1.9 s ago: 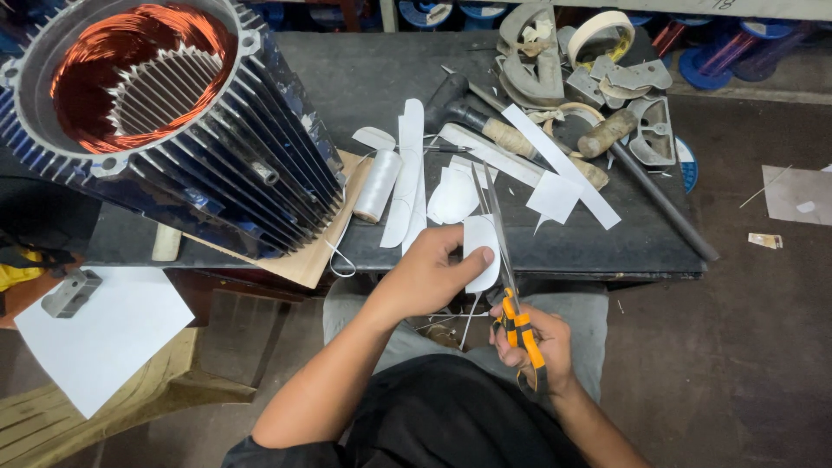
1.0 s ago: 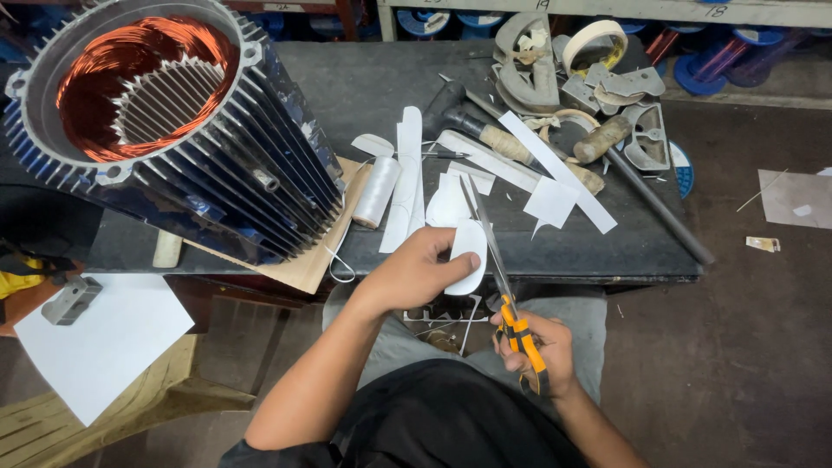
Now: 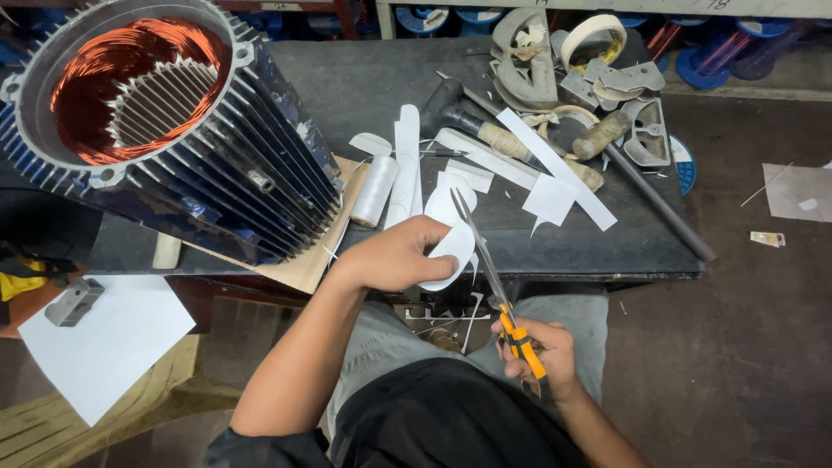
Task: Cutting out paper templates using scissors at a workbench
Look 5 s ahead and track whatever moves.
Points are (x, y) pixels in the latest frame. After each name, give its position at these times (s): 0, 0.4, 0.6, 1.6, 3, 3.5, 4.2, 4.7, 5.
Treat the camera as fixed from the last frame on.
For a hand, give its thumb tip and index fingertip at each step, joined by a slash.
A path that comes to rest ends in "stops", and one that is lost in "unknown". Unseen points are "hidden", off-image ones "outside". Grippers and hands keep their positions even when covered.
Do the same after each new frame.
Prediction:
orange and black scissors: (506, 312) (507, 330) (508, 339) (572, 320) (585, 336) (531, 303) (507, 276) (548, 273) (546, 263)
small rounded white paper piece: (450, 257) (440, 269) (442, 276) (446, 188) stops
long white paper strip with traced curves: (403, 185) (403, 185) (403, 185) (403, 185) (425, 206) (391, 149) (366, 135) (539, 128) (542, 114)
left hand: (453, 265)/(437, 269) (434, 281)/(421, 281) (437, 288)/(421, 286) (432, 179)/(441, 146) (420, 240)/(387, 197) (389, 210)/(385, 186) (438, 199)/(424, 185) (515, 208)/(503, 174) (527, 210)/(508, 180)
right hand: (508, 373)/(493, 329) (511, 395)/(498, 345) (512, 403)/(499, 354) (569, 378)/(551, 337) (572, 381)/(565, 355) (521, 350)/(518, 321) (503, 341)/(484, 286) (550, 333)/(522, 287) (542, 323)/(519, 276)

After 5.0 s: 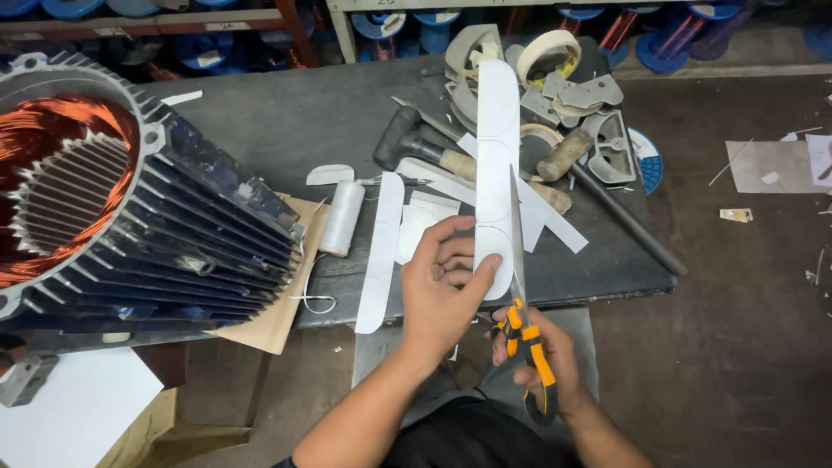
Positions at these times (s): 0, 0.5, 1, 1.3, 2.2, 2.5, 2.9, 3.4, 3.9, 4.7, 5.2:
orange and black scissors: (521, 306) (513, 305) (511, 308) (510, 309) (510, 318) (508, 320) (507, 325) (509, 327) (509, 330) (515, 324) (515, 326)
long white paper strip with traced curves: (497, 179) (479, 194) (476, 194) (476, 193) (495, 199) (498, 199) (509, 203) (510, 206) (527, 213) (548, 217) (557, 227)
left hand: (495, 259)/(473, 226) (487, 262)/(461, 228) (481, 266)/(458, 229) (478, 267)/(457, 230) (463, 267)/(456, 227) (459, 266)/(458, 230) (452, 263)/(457, 228) (452, 266)/(456, 233) (446, 264)/(456, 237) (460, 278)/(468, 252) (460, 283)/(471, 256)
right hand: (522, 377)/(496, 317) (506, 375)/(486, 317) (502, 379)/(490, 323) (501, 379)/(491, 328) (501, 386)/(492, 334) (500, 391)/(490, 337) (499, 395)/(491, 340) (498, 395)/(492, 343) (502, 398)/(493, 346) (514, 400)/(498, 335) (514, 398)/(498, 338)

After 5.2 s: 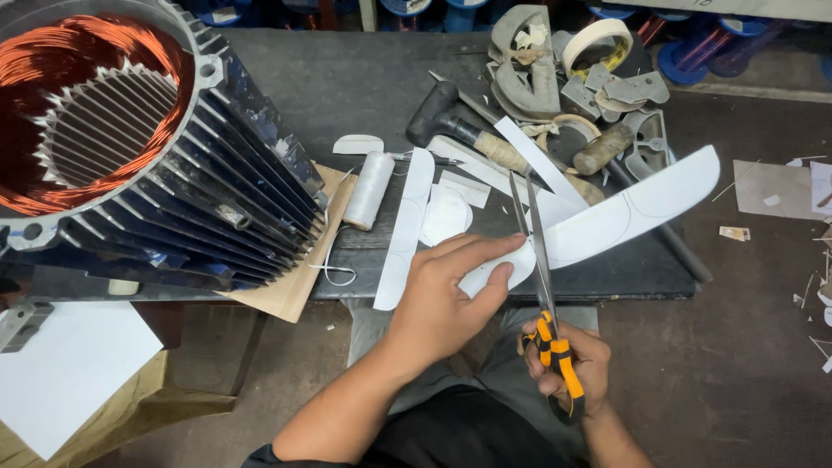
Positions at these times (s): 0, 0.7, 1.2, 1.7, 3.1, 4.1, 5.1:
orange and black scissors: (546, 317) (536, 309) (544, 291) (608, 308) (567, 304) (562, 305) (556, 314)
long white paper strip with traced curves: (611, 220) (618, 231) (535, 240) (551, 239) (505, 244) (498, 244) (483, 237)
small rounded white paper piece: (502, 269) (485, 247) (452, 218) (490, 214) stops
left hand: (509, 267)/(524, 240) (493, 253)/(512, 232) (446, 220)/(454, 190) (515, 253)/(515, 236) (528, 241)/(516, 231) (526, 242)/(510, 225) (537, 245)/(531, 232)
right hand: (543, 389)/(525, 328) (531, 373)/(519, 325) (545, 343)/(524, 315) (602, 366)/(579, 326) (560, 375)/(537, 315) (551, 371)/(535, 317) (537, 372)/(533, 329)

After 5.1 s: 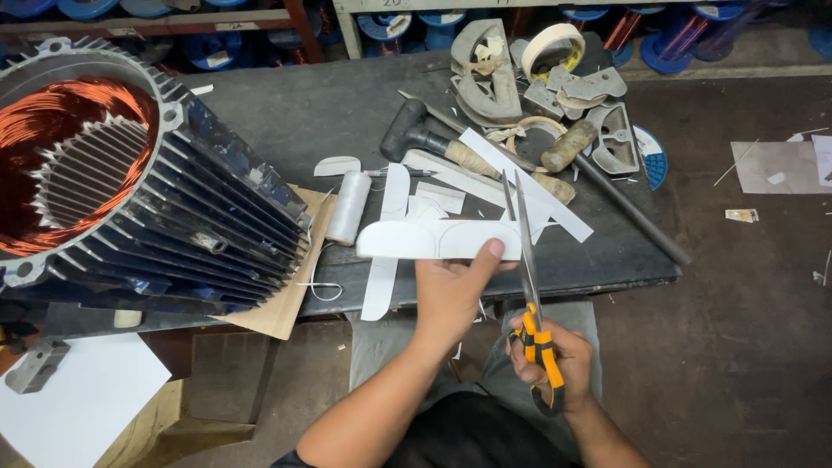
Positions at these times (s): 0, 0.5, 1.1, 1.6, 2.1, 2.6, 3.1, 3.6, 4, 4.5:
long white paper strip with traced curves: (439, 239) (433, 244) (436, 248) (429, 231) (433, 217) (446, 203) (454, 191) (456, 187) (490, 203) (488, 207)
left hand: (498, 243)/(494, 230) (499, 246)/(494, 238) (504, 253)/(493, 241) (495, 253)/(492, 247) (489, 253)/(484, 245) (490, 249)/(487, 239) (481, 234)/(486, 229) (479, 228)/(484, 232) (506, 249)/(507, 255) (506, 256)/(499, 270)
right hand: (517, 367)/(513, 326) (526, 385)/(513, 328) (527, 381)/(513, 325) (526, 385)/(513, 332) (525, 388)/(512, 334) (525, 389)/(517, 334) (521, 383)/(516, 333) (519, 370)/(516, 331) (534, 382)/(510, 321) (532, 377)/(508, 323)

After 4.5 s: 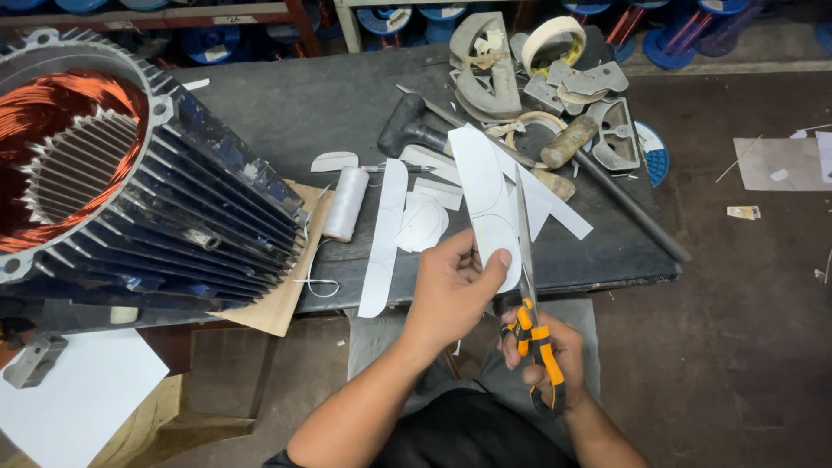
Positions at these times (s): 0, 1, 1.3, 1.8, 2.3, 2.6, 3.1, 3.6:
long white paper strip with traced curves: (486, 204) (486, 205) (484, 204) (483, 205) (483, 205) (495, 211) (501, 217) (499, 220)
left hand: (504, 254)/(497, 268) (504, 253)/(499, 266) (503, 251)/(498, 267) (498, 248)/(496, 259) (497, 238)/(503, 252) (504, 246)/(504, 264) (506, 249)/(504, 268) (496, 255)/(494, 272)

